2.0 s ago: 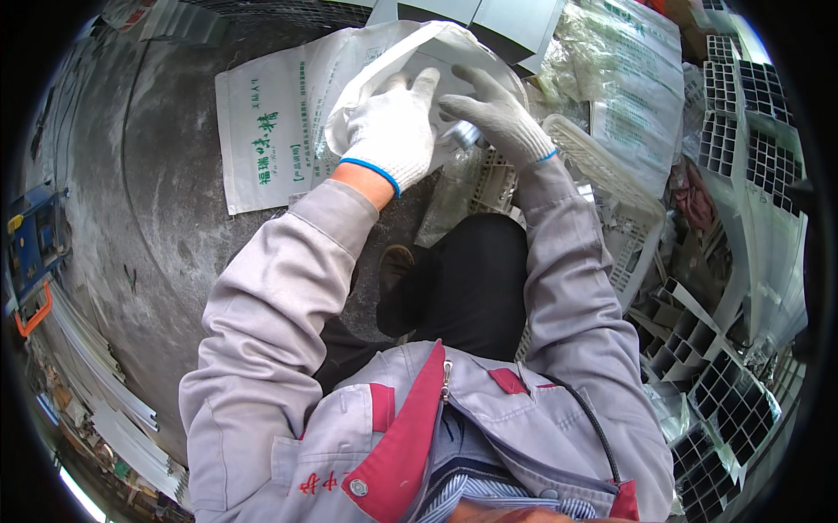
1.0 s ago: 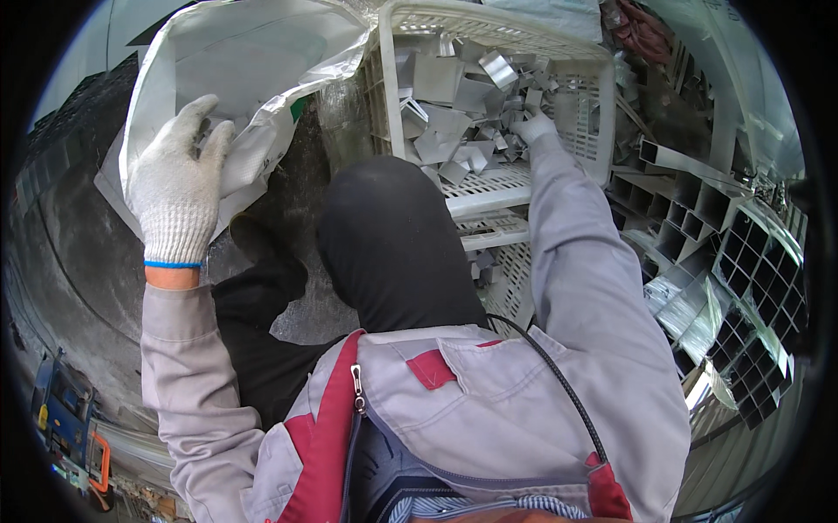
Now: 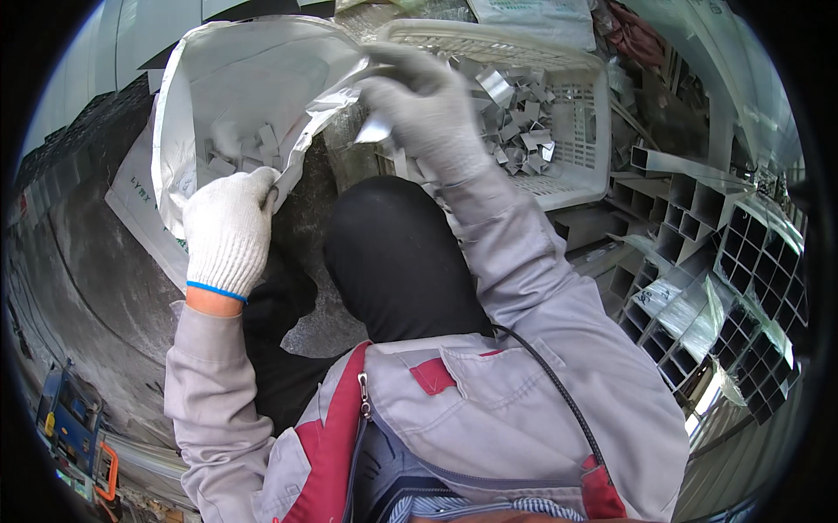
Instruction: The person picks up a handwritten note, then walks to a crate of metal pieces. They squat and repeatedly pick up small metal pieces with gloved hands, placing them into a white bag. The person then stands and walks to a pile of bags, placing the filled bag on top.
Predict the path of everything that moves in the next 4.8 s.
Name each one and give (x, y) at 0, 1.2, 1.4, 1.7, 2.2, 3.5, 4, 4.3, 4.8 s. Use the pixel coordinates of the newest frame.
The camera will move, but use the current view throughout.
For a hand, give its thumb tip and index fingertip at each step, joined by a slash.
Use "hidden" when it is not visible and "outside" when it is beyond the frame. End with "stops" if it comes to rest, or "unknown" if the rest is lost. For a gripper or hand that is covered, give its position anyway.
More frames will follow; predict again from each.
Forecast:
shiny metal angle piece: (496, 88) (496, 88) (496, 88) (496, 88) (496, 88) (249, 88) hidden hidden hidden
right hand: (379, 86)/(378, 54) (499, 114)/(507, 110) (500, 117)/(509, 110) (532, 94)/(547, 85) (404, 97)/(402, 76) (462, 87)/(462, 73) (534, 138)/(539, 124) (533, 130)/(537, 123) (487, 76)/(484, 67)

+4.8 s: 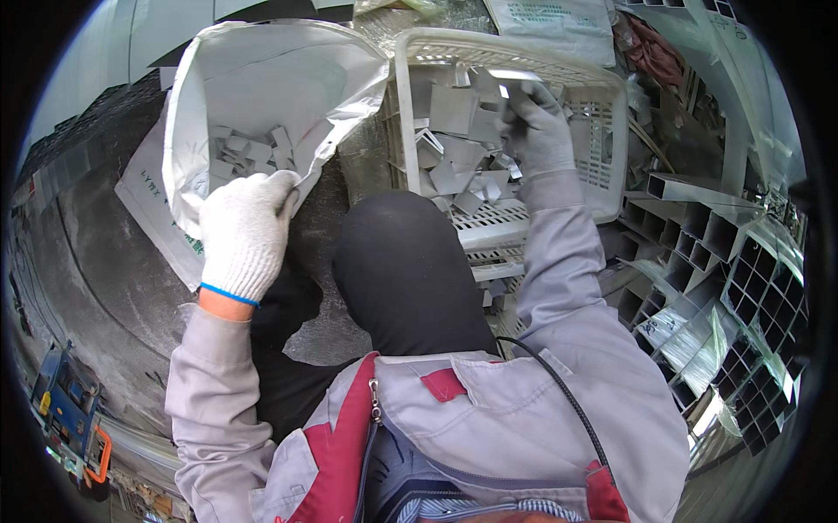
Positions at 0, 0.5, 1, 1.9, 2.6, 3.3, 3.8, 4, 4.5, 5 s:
white woven bag with printed logo: (266, 115) (271, 116) (276, 118) (162, 153) stops
stack of metal angle pieces: (513, 89) (565, 126) (533, 117) (378, 97) (340, 110) (349, 89) (300, 119) (294, 115) (325, 97) (320, 89)
left hand: (293, 193)/(291, 182) (286, 198)/(285, 186) (290, 195)/(287, 180) (353, 167)/(313, 75) (317, 167)/(295, 93) (239, 110)/(248, 119) (320, 156)/(270, 90) (305, 150)/(272, 99) (279, 134)/(254, 105) (299, 156)/(271, 128)
right hand: (506, 91)/(504, 81) (549, 127)/(559, 123) (533, 156)/(550, 147) (407, 113)/(383, 59) (382, 106)/(335, 90) (380, 96)/(339, 86) (321, 118)/(309, 106) (326, 104)/(311, 102) (348, 87)/(341, 94) (343, 89)/(337, 85)

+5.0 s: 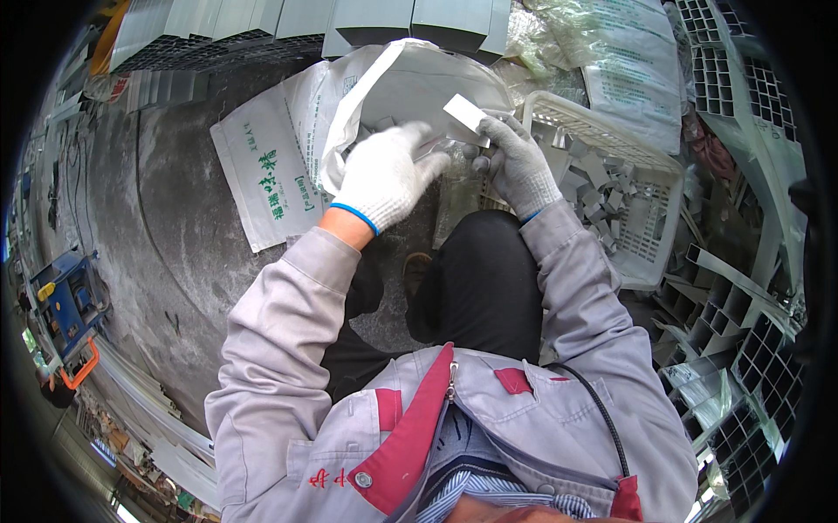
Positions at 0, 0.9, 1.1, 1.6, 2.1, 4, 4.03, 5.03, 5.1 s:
white woven bag with printed logo: (409, 105) (464, 125) (483, 120) (473, 120) (464, 118) (431, 112) stops
small bunch of metal angle pieces: hidden hidden hidden hidden (616, 214) (536, 143) (523, 140) hidden hidden
left hand: (441, 160)/(419, 130) (437, 210)/(448, 177) (444, 194)/(456, 161) (446, 190)/(456, 160) (448, 185)/(457, 155) (437, 158)/(451, 106) (444, 158)/(466, 105) (425, 160)/(440, 122) (426, 160)/(441, 122)
right hand: (486, 121)/(478, 116) (641, 184)/(645, 181) (629, 202)/(636, 198) (582, 202)/(592, 194) (615, 206)/(617, 202) (516, 147)/(511, 137) (503, 144)/(497, 135) (575, 188)/(590, 169) (578, 190)/(593, 177)

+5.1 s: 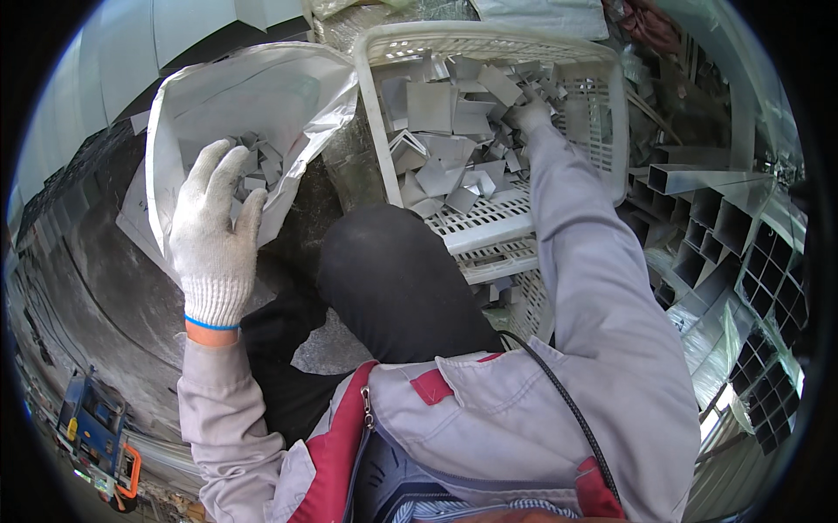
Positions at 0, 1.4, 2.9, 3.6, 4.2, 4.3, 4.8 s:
small metal angle piece: hidden hidden hidden hidden (530, 51) (472, 33) hidden
left hand: (252, 196)/(240, 151) (244, 186)/(238, 165) (297, 192)/(267, 141) (233, 198)/(204, 162) (266, 227)/(246, 197) (276, 233)/(258, 216) (284, 232)/(280, 232)
right hand: (499, 110)/(512, 90) (316, 172)/(298, 102) (321, 172)/(301, 131) (500, 86)/(505, 81) (537, 58)/(537, 55) (471, 47)/(470, 40) (470, 188)/(480, 175)

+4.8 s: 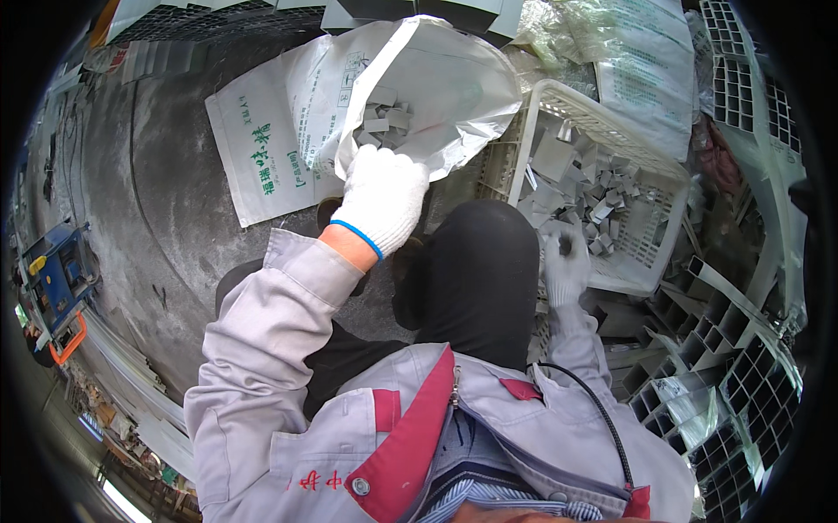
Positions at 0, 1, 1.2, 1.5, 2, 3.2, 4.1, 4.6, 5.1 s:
white woven bag with printed logo: (416, 98) (412, 93) (366, 127) (300, 183) hidden (56, 416) outside outside outside
left hand: (412, 187)/(407, 186) (374, 218)/(341, 212) (299, 293)/(266, 281) (196, 381)/(165, 363) (83, 443)/(69, 438) (141, 488)/(143, 484) outside outside outside
right hand: (549, 234)/(559, 228) (534, 250)/(542, 245) (538, 239)/(547, 235) (506, 261)/(523, 188) (201, 260)/(222, 213) unknown

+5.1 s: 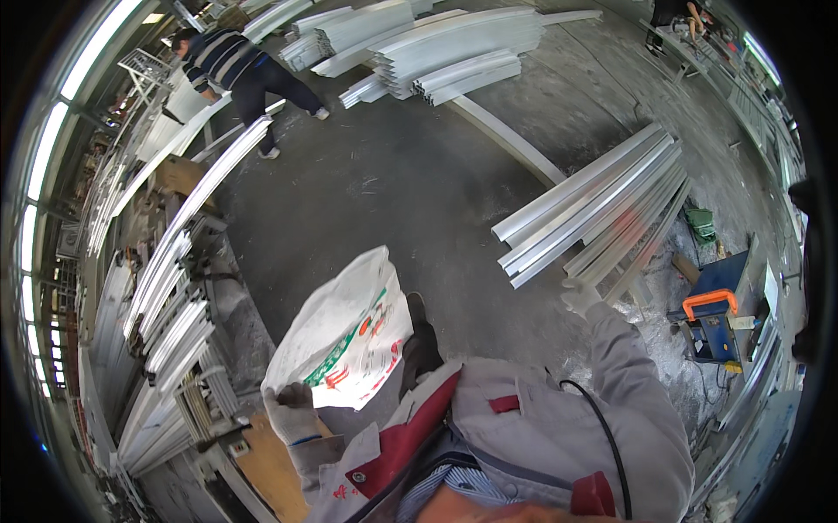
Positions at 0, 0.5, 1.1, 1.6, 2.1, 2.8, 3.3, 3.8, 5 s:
white woven bag with printed logo: (347, 337) (404, 128) (464, 11) outside outside outside outside outside outside
left hand: (264, 385)/(279, 395) (326, 148)/(331, 155) outside/(440, 2) outside outside outside outside outside outside
right hand: (564, 300)/(564, 285) (534, 312)/(552, 305) (536, 105)/(538, 100) (560, 145)/(564, 152) (611, 86)/(615, 91) (610, 76)/(611, 84) (627, 47)/(625, 50) (592, 7)/(592, 9) outside

